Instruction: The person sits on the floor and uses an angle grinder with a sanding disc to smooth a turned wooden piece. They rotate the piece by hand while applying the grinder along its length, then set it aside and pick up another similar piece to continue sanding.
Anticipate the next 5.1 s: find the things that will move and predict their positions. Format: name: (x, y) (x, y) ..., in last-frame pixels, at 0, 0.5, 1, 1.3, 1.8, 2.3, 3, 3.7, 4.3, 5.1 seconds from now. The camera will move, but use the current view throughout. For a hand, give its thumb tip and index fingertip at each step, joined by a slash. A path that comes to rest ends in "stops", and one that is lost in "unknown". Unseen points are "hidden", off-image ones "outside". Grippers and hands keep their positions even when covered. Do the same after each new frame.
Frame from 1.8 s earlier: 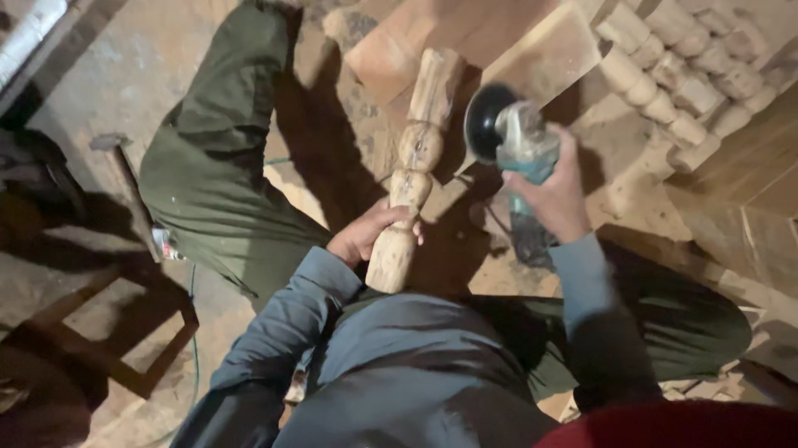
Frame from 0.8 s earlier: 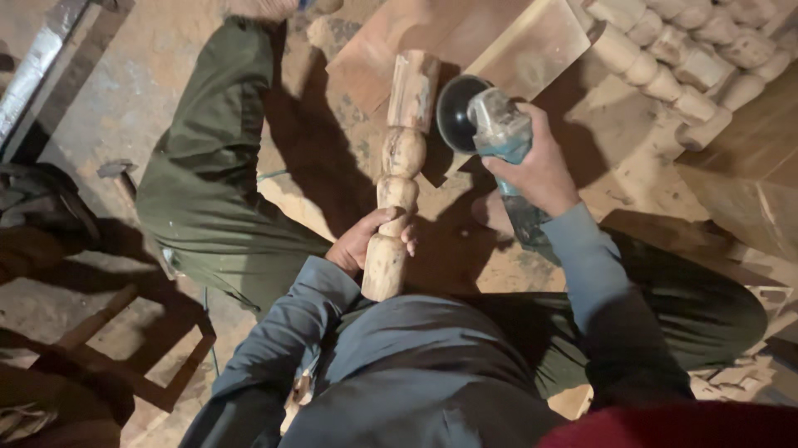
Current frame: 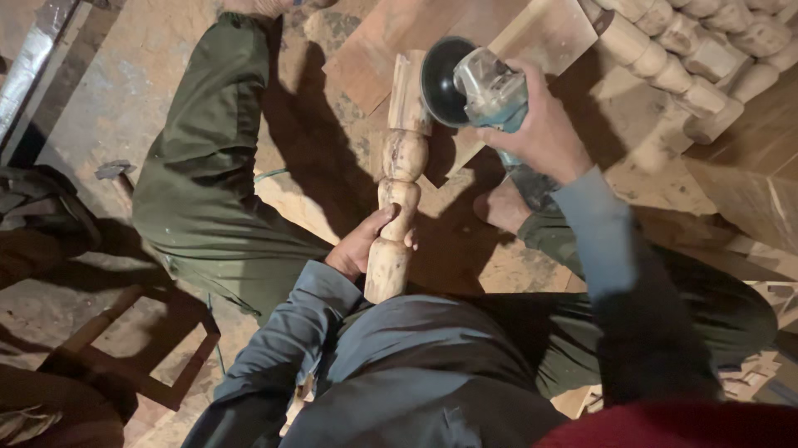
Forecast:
turned wooden leg: (401, 178) (400, 180) (397, 177) (393, 176) (395, 179) (394, 176) (388, 171) (370, 169) (391, 170) (411, 191)
teal angle grinder with sanding disc: (500, 109) (509, 130) (486, 163) (503, 160) (476, 126) (501, 118) (504, 125) (514, 146) (541, 182) (510, 179)
left hand: (397, 199)/(420, 217) (400, 202)/(416, 219) (386, 196)/(414, 205) (380, 196)/(411, 204) (389, 200)/(408, 202) (384, 196)/(407, 203) (369, 190)/(403, 201) (337, 179)/(397, 194) (360, 182)/(414, 206) (400, 258)/(394, 234)
right hand: (484, 132)/(510, 61) (495, 151)/(525, 80) (474, 183)/(497, 113) (484, 176)/(514, 113) (470, 155)/(489, 77) (486, 141)/(517, 75) (483, 139)/(512, 70) (495, 162)/(526, 98) (529, 190)/(565, 142) (496, 203)/(529, 135)

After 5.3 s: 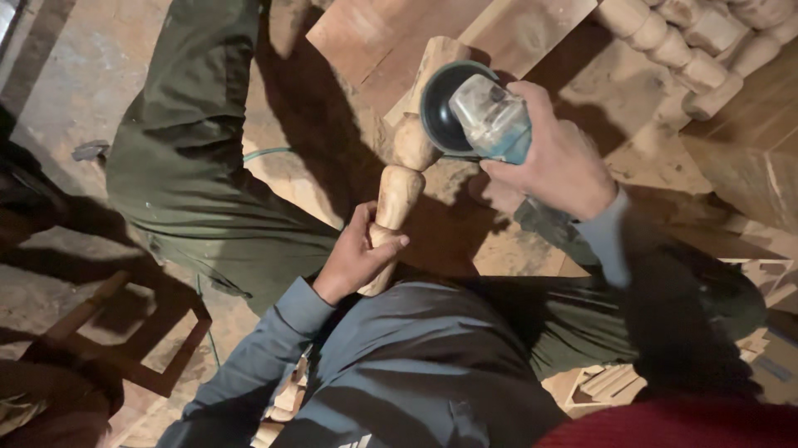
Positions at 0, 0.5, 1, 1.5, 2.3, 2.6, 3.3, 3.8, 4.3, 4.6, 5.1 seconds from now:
turned wooden leg: (407, 168) (403, 163) (405, 164) (397, 158) (398, 159) (371, 148) (401, 166) stops
teal angle grinder with sanding disc: (501, 137) (512, 149) (506, 134) (508, 143) (510, 144) (529, 179) (509, 140) (498, 145) (514, 132) (506, 111) (522, 126)
left hand: (404, 240)/(390, 207) (396, 234)/(391, 213) (397, 235)/(392, 210) (377, 226)/(394, 202) (379, 222)/(388, 204) (342, 204)/(378, 214) (407, 246)/(365, 182) (400, 245)/(367, 180) stops
right hand: (490, 168)/(518, 84) (499, 171)/(529, 106) (490, 163)/(520, 85) (491, 162)/(521, 102) (496, 169)/(522, 99) (515, 187)/(543, 140) (494, 168)/(529, 91) (486, 172)/(514, 99) (498, 156)/(532, 84) (491, 141)/(521, 61) (504, 143)/(539, 80)

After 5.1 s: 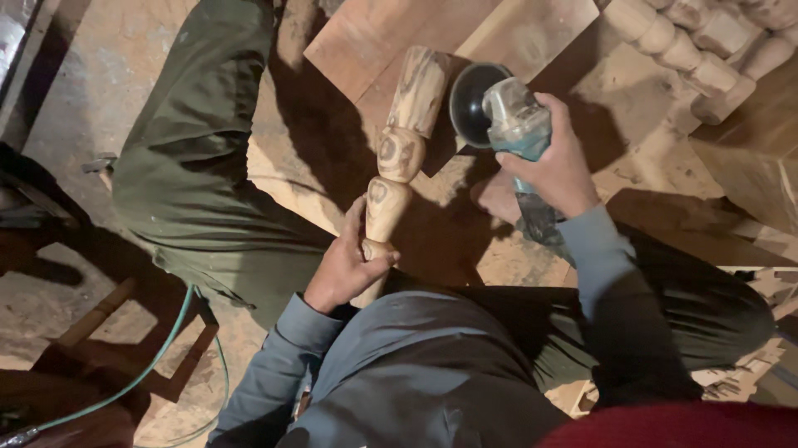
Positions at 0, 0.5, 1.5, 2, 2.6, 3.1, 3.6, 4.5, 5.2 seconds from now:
teal angle grinder with sanding disc: (519, 139) (506, 96) (499, 140) (500, 157) (501, 178) (477, 202) (493, 210) (495, 203) (470, 199)
right hand: (501, 157)/(535, 92) (493, 128)/(522, 44) (485, 169)/(513, 92) (486, 185)/(516, 109) (485, 200)/(512, 133) (463, 226)/(490, 156) (471, 227)/(504, 167) (473, 225)/(511, 164) (450, 220)/(487, 158)

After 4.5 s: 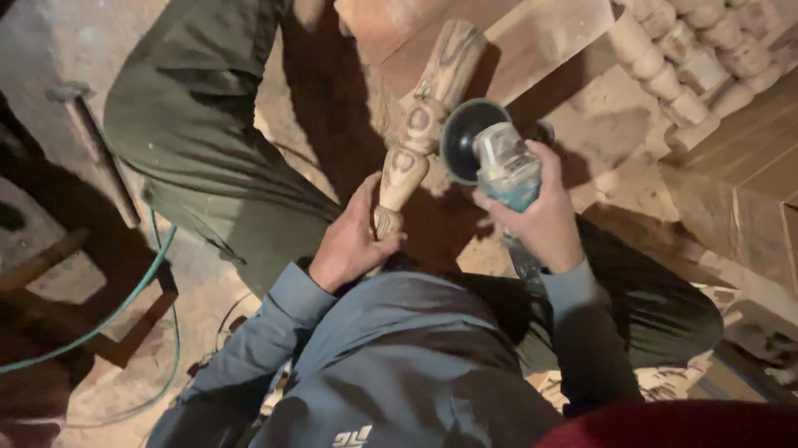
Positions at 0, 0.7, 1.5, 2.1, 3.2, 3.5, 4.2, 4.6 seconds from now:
turned wooden leg: (411, 149) (410, 148) (412, 148) (392, 135) (399, 138) (421, 162) (396, 160) (396, 159)
teal angle grinder with sanding disc: (509, 182) (485, 175) (495, 178) (520, 197) (532, 191) (577, 162) (524, 129) (535, 99)
left hand: (402, 238)/(376, 170) (402, 236)/(375, 170) (402, 236)/(375, 170) (370, 211)/(387, 182) (399, 220)/(388, 162) (413, 242)/(402, 170) (356, 220)/(380, 208) (360, 219)/(382, 208)
right hand: (484, 201)/(530, 146) (462, 194)/(509, 135) (476, 195)/(517, 140) (501, 205)/(537, 165) (517, 201)/(556, 160) (544, 185)/(609, 127) (502, 150)/(544, 81) (516, 115)/(552, 52)

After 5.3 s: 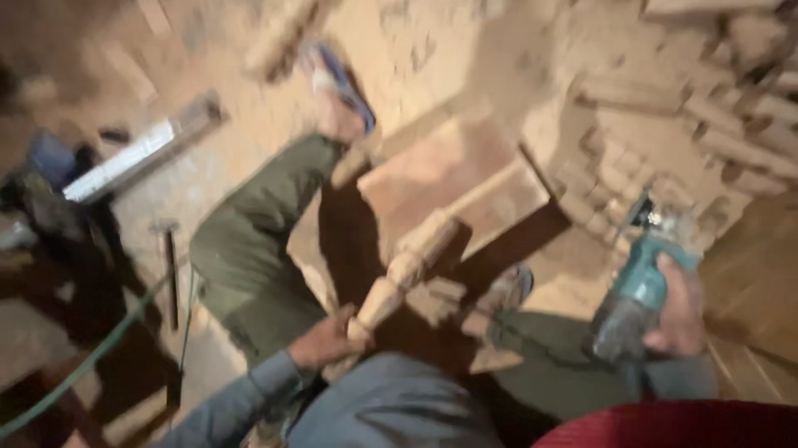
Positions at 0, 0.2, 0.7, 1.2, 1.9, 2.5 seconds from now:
teal angle grinder with sanding disc: (643, 276) (682, 265) (631, 287) (457, 300) (455, 302) (488, 310)
left hand: (372, 343)/(370, 318) (375, 327)/(368, 311) (379, 325)/(378, 299) (376, 328)/(376, 307) (378, 326)/(379, 302) (378, 320)/(381, 300)
right hand: (665, 258)/(649, 255) (708, 256)/(683, 252) (622, 281)/(645, 258) (446, 321)/(473, 271) (443, 322)/(470, 270) (470, 325)/(504, 285)

